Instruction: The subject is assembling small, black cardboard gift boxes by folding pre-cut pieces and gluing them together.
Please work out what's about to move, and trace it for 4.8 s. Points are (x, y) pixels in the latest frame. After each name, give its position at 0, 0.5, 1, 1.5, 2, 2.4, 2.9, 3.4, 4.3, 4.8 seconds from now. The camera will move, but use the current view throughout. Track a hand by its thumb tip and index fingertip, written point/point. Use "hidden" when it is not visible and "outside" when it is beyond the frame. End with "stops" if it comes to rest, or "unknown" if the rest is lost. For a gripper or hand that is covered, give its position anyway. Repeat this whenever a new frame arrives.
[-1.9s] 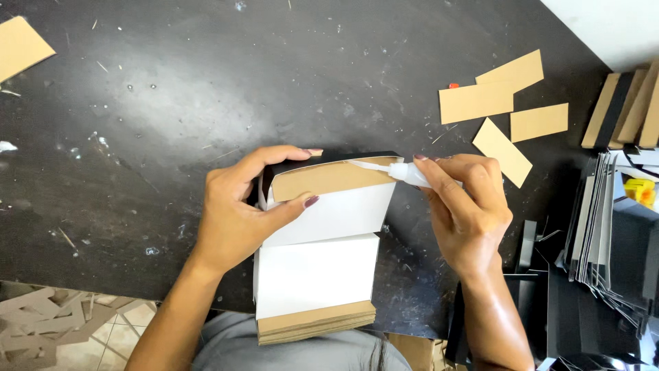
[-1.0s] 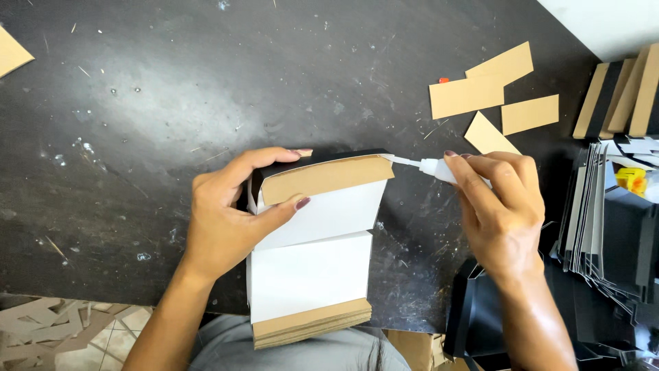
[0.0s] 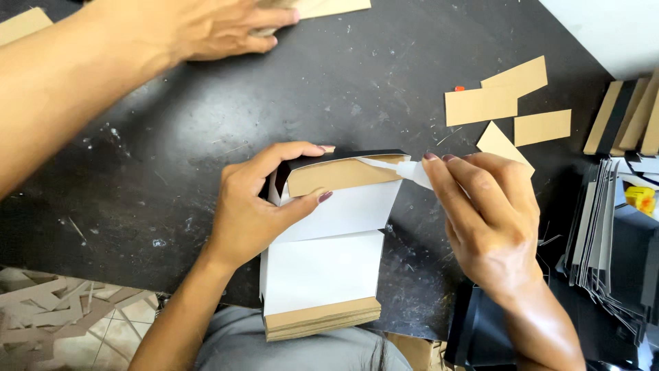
black and white folded cardboard box: (327, 240) (325, 241) (318, 242) (304, 237) (307, 237) (303, 245) (293, 261) (294, 263) (304, 261) (315, 259)
small white glue bottle: (417, 173) (376, 176) (358, 176) (438, 93) (430, 55) stops
left hand: (327, 191)/(321, 155) (326, 191)/(322, 153) (318, 189)/(312, 151) (281, 183)/(268, 147) (284, 184)/(270, 149) (287, 180)/(272, 155) (277, 210)/(269, 169) (269, 162)/(294, 164) (318, 160)/(304, 199) (327, 154)/(314, 192)
right hand: (447, 172)/(433, 156) (413, 180)/(395, 158) (388, 175)/(376, 158) (428, 103)/(441, 86) (422, 66)/(437, 48) (347, 183)/(355, 135) (312, 169)/(307, 160) (315, 171)/(312, 167) (338, 165)/(330, 163) (356, 161)/(348, 159)

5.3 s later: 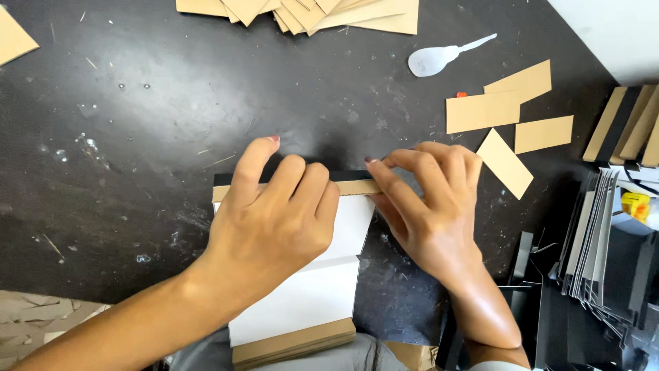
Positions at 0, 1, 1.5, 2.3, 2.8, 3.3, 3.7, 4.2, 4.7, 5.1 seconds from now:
black and white folded cardboard box: (301, 276) (299, 287) (293, 280) (294, 268) (292, 271) (295, 268) (294, 271) (287, 276) (286, 265) (286, 264)
left hand: (308, 177)/(306, 215) (341, 177)/(341, 210) (322, 169)/(328, 178) (248, 225)/(214, 145) (251, 191)/(267, 192) (241, 180)/(256, 189) (262, 189)/(277, 190) (201, 199)/(231, 177) (192, 177)/(206, 153) (190, 175)/(208, 145)
right hand: (373, 182)/(372, 162) (377, 175)/(369, 163) (356, 186)/(368, 175) (376, 180)/(375, 173) (369, 212)/(398, 166) (545, 197)/(423, 134) (345, 222)/(396, 174) (338, 198)/(326, 207) (367, 121)/(316, 82) (371, 121)/(353, 92)

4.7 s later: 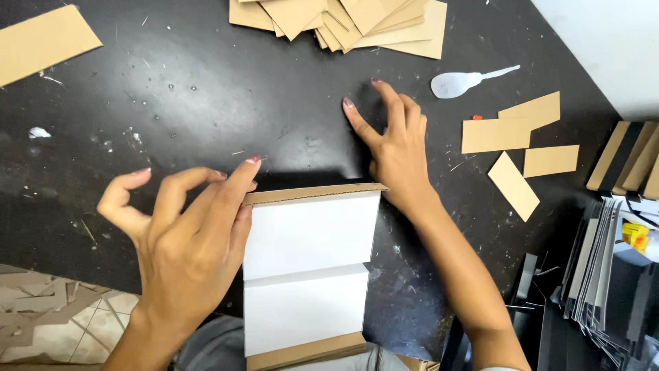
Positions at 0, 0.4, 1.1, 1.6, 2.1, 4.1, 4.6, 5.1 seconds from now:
left hand: (235, 182)/(254, 161) (231, 180)/(254, 155) (338, 186)/(333, 185) (376, 177)/(392, 190) (370, 172)/(380, 192) (257, 204)/(228, 149) (259, 201)/(229, 147) (246, 205)/(214, 142)
right hand: (389, 141)/(347, 102) (394, 141)/(378, 113) (496, 165)/(402, 150) (484, 191)/(368, 189) (481, 184)/(360, 190) unknown

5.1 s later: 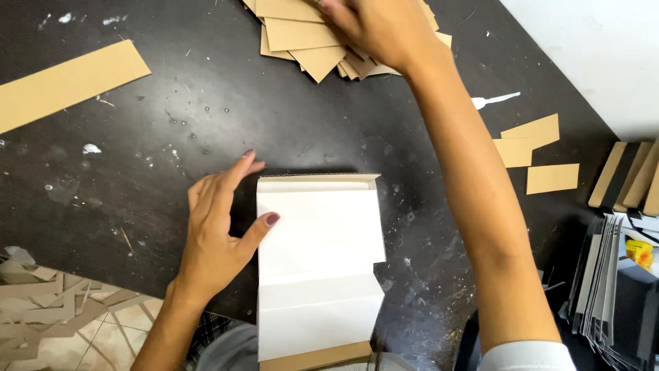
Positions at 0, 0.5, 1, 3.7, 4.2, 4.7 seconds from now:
stack of brown cardboard strips: (355, 31) (328, 117) (339, 124) (435, 160) (429, 166) (477, 166)
small bunch of brown cardboard strips: hidden hidden hidden (238, 46) (290, 61) (368, 83)
left hand: (274, 213)/(247, 156) (317, 105)/(284, 42) (332, 118)/(305, 52) outside/(276, 5) unknown
right hand: outside/(369, 9) (343, 138)/(326, 107) (347, 142)/(331, 121) (443, 162)/(408, 150) (441, 167)/(406, 156) (484, 177)/(446, 150)

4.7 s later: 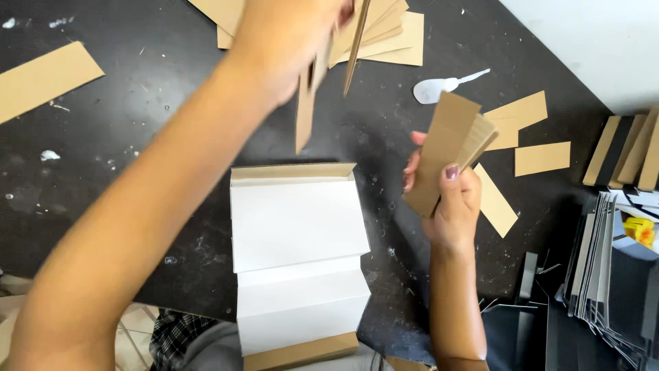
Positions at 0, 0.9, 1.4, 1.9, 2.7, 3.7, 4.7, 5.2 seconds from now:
black and white folded cardboard box: (301, 265) (301, 265) (301, 265) (301, 265) (301, 265) (301, 265) (300, 280) (303, 290)
stack of brown cardboard strips: (446, 151) (342, 86) (305, 117) (319, 117) (323, 108) (337, 154) (295, 207) (302, 225)
left hand: (363, 8)/(347, 30) (318, 31)/(342, 58) (267, 95)/(251, 52) (294, 108)/(309, 101) (272, 103)/(297, 79) (211, 158)/(211, 124) (234, 227)/(229, 186) (243, 256)/(229, 200)
right hand: (451, 163)/(416, 137) (350, 127)/(345, 74) (324, 137)/(325, 118) (325, 137)/(338, 93) (360, 118)/(355, 92) (371, 165)/(363, 155) (342, 209)/(329, 194) (351, 222)/(340, 209)

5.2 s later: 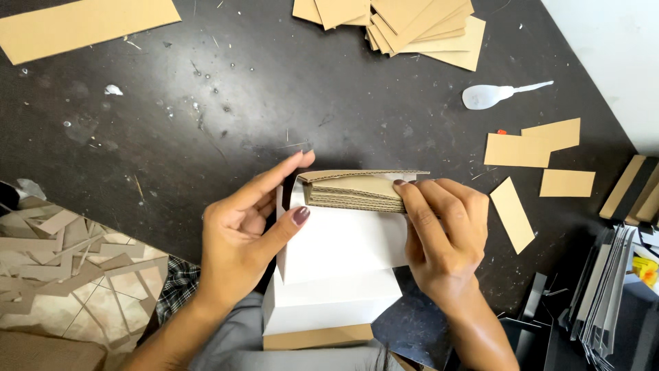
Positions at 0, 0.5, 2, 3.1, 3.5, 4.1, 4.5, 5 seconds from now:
black and white folded cardboard box: (335, 264) (333, 263) (331, 265) (329, 272) (325, 278) (328, 273) (328, 269) (324, 263)
stack of brown cardboard strips: (360, 194) (350, 204) (346, 242) (334, 247) (342, 251) (345, 247) (347, 242) (341, 211)
left hand: (305, 212)/(298, 156) (329, 218)/(321, 164) (298, 250)/(298, 193) (286, 239)/(297, 188) (285, 263)/(291, 200) (293, 254)/(298, 201) (301, 242)/(303, 205) (301, 213)/(306, 184)
right hand: (412, 197)/(403, 184) (397, 204)/(385, 189) (428, 256)/(423, 186) (440, 274)/(425, 198) (414, 270)/(444, 205) (424, 249)/(441, 208) (419, 236)/(433, 194) (391, 218)/(422, 181)

